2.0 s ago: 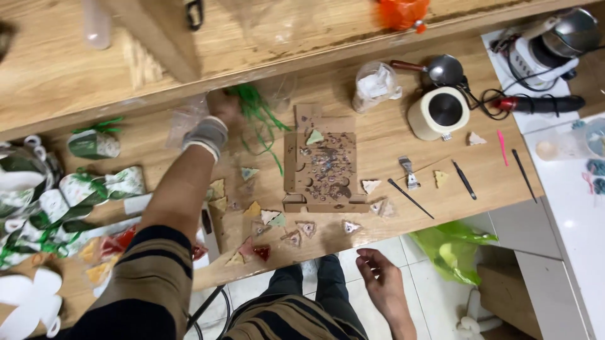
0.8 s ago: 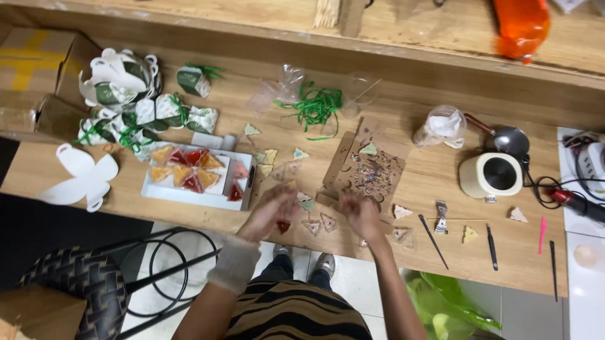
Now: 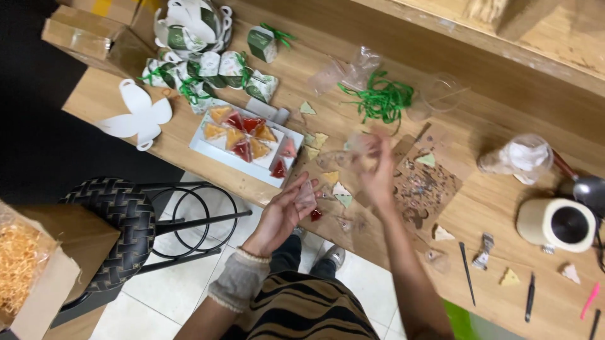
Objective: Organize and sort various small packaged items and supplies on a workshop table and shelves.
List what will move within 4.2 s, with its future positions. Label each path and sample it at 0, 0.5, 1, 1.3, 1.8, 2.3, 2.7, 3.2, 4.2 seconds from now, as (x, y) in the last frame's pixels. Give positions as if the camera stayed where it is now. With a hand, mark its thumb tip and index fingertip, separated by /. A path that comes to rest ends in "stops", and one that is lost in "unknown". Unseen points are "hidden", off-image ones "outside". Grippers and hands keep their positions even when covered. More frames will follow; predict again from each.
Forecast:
black round eyeglasses: outside outside outside outside outside outside outside outside (350, 149)
bunch of clear triangular plastic cases: (303, 195) (344, 212) (264, 224) (259, 237) (257, 239) (274, 227) (316, 226) (231, 173) (178, 112)
left hand: (295, 189)/(307, 174) (339, 199)/(352, 189) (263, 215)/(272, 200) (258, 230)/(265, 213) (251, 235)/(259, 214) (268, 215)/(284, 204) (301, 198)/(325, 194) (223, 162)/(247, 153) (167, 90)/(194, 87)
right hand: (357, 156)/(373, 128) (330, 221)/(349, 196) (343, 169)/(346, 153) (327, 141)/(325, 126) (305, 131)/(303, 128) (338, 146)/(334, 144) (328, 227)/(322, 222) outside outside

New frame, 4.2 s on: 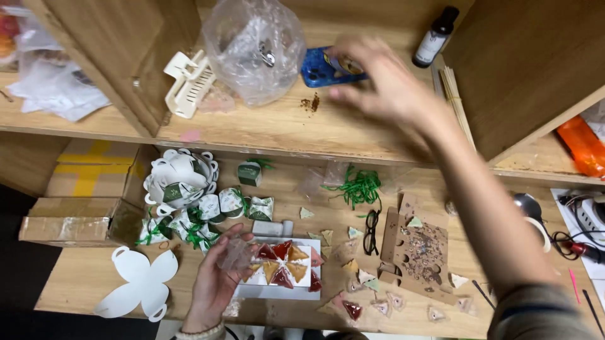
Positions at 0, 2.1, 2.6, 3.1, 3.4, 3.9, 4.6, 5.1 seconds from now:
bunch of clear triangular plastic cases: (236, 255) (305, 238) (298, 229) (280, 236) (283, 244) (464, 184) (371, 66) (342, 49)
left hand: (224, 240)/(240, 226) (295, 229)/(310, 224) (290, 219)/(304, 212) (272, 219)/(288, 212) (275, 206)/(288, 192) (365, 123)/(376, 91) (350, 70)/(351, 45) (328, 56)/(319, 26)

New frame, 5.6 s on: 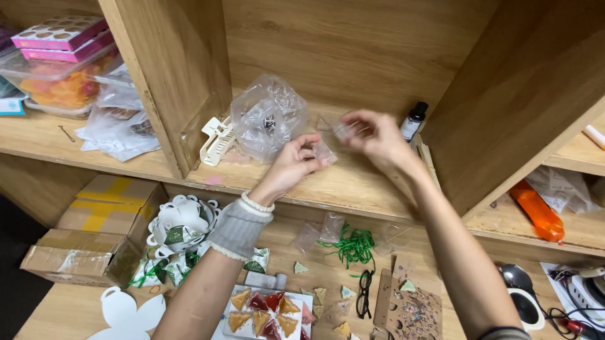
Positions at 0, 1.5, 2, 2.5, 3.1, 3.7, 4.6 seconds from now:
clear plastic bag with metal bits: (268, 117) (268, 117) (241, 109) (243, 110) (250, 117) (230, 110) (230, 107)
bunch of clear triangular plastic cases: (323, 151) (345, 133) (342, 131) (342, 131) (351, 152) (322, 153) (322, 153)
left hand: (326, 162)/(321, 135) (317, 135)/(323, 115) (274, 124)/(287, 103) (289, 117)/(294, 103) (340, 164)/(354, 146) (246, 136)/(245, 126) (247, 131)/(246, 123)
right hand: (345, 145)/(341, 123) (368, 139)/(355, 125) (301, 125)/(297, 103) (341, 109)/(340, 96) (383, 160)/(379, 154) (288, 146)/(271, 132) (322, 154)/(343, 140)

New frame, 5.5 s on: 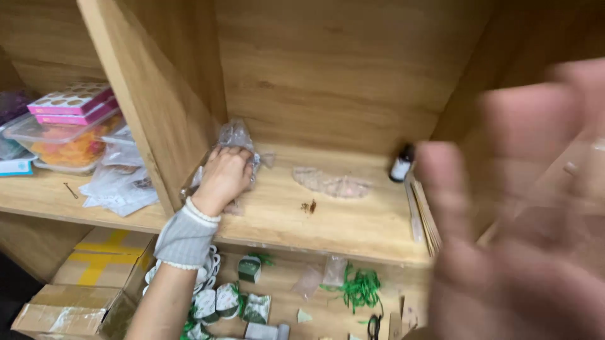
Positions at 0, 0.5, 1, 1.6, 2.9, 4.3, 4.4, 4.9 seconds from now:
clear plastic bag with metal bits: (236, 146) (237, 142) (234, 144) (230, 151) (218, 159) (227, 159) (232, 160) (229, 170)
left hand: (249, 166)/(249, 157) (249, 165)/(249, 158) (245, 166)/(245, 158) (235, 160)/(236, 155) (256, 187)/(261, 174) (243, 210)/(237, 175) (232, 209)/(237, 180) (229, 228)/(230, 215)

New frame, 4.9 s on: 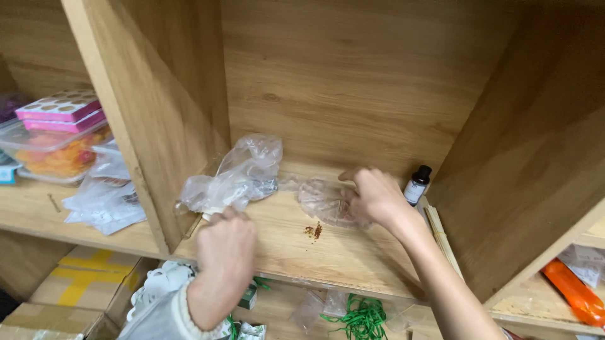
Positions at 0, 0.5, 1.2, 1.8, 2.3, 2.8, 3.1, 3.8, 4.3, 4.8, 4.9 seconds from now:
cream hair claw clip: (214, 213) (217, 232) (116, 145) (136, 139) stops
clear plastic bag with metal bits: (241, 175) (254, 173) (248, 175) (243, 174) (244, 173) (244, 170) (245, 172) (229, 168) stops
transparent phone case: hidden hidden outside outside hidden hidden hidden (111, 226) (64, 238) (122, 131) (121, 130)
left hand: (239, 234)/(240, 221) (203, 270)/(199, 240) (98, 161)/(79, 144) outside outside (100, 139)/(99, 153) (86, 134)/(52, 132) (117, 170)/(108, 167) (26, 179)/(30, 182) (112, 124)/(106, 114) (145, 114)/(144, 106)
right hand: (350, 197)/(340, 179) (257, 202)/(242, 181) (262, 209)/(244, 180) (257, 209)/(241, 179) (254, 202)/(244, 183) (256, 197)/(243, 177) (269, 166)/(269, 164) (236, 216)/(234, 175) (111, 226)/(104, 205) (101, 232)/(98, 211) (143, 226)/(138, 215)

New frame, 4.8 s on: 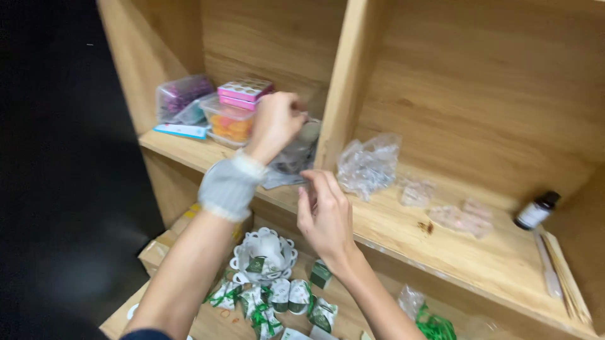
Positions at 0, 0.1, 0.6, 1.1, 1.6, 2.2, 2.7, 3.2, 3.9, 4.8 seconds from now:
transparent phone case: (302, 121) (302, 120) (300, 116) (298, 111) (301, 112) (282, 143) (284, 101) (230, 81) (512, 10) hidden
left hand: (300, 115)/(297, 107) (314, 111)/(314, 105) (331, 113)/(313, 113) (310, 79)/(307, 85) (307, 98)/(295, 95) (265, 121)/(268, 107) (272, 83)/(272, 81) (217, 63)/(212, 56) (537, 0)/outside (357, 264)/(357, 253)
right hand: (305, 190)/(306, 175) (325, 193)/(323, 185) (385, 190)/(383, 185) (430, 194)/(429, 186) (360, 181)/(359, 172) (282, 203)/(284, 177) (263, 191)/(275, 164) (261, 201)/(270, 188) (432, 209)/(438, 210) (492, 248)/(492, 224)

